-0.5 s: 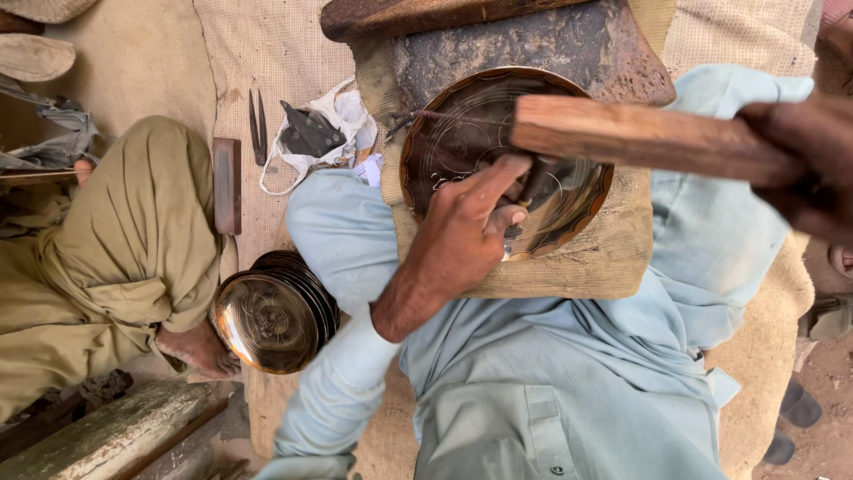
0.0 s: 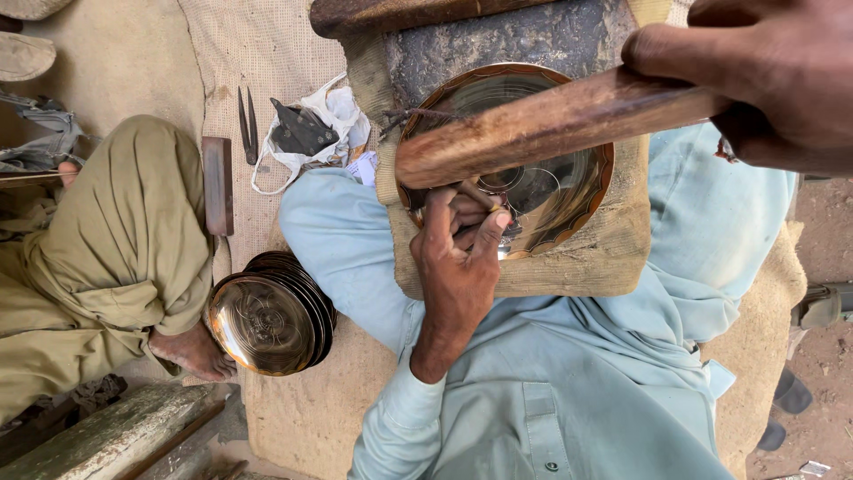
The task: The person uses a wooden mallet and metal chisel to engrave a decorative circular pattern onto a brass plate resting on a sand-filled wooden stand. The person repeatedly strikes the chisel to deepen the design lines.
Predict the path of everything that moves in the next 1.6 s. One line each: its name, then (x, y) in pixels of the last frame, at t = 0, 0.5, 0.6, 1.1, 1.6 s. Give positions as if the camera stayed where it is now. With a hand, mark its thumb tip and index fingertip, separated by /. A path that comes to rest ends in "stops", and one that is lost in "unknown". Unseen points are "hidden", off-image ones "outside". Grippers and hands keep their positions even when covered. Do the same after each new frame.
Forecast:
wooden mallet stick: (566, 123) (621, 80) (628, 134) (556, 95) (538, 111)
metal chisel: (488, 204) (514, 192) (514, 204) (500, 193) (500, 198)
left hand: (509, 212)/(479, 181) (524, 211)/(507, 161) (526, 211)/(504, 166) (522, 209)/(491, 171) (529, 206)/(491, 186)
right hand: (719, 129)/(634, 63) (734, 137)/(697, 58) (732, 143)/(699, 64) (698, 90)/(628, 20) (691, 118)/(611, 47)

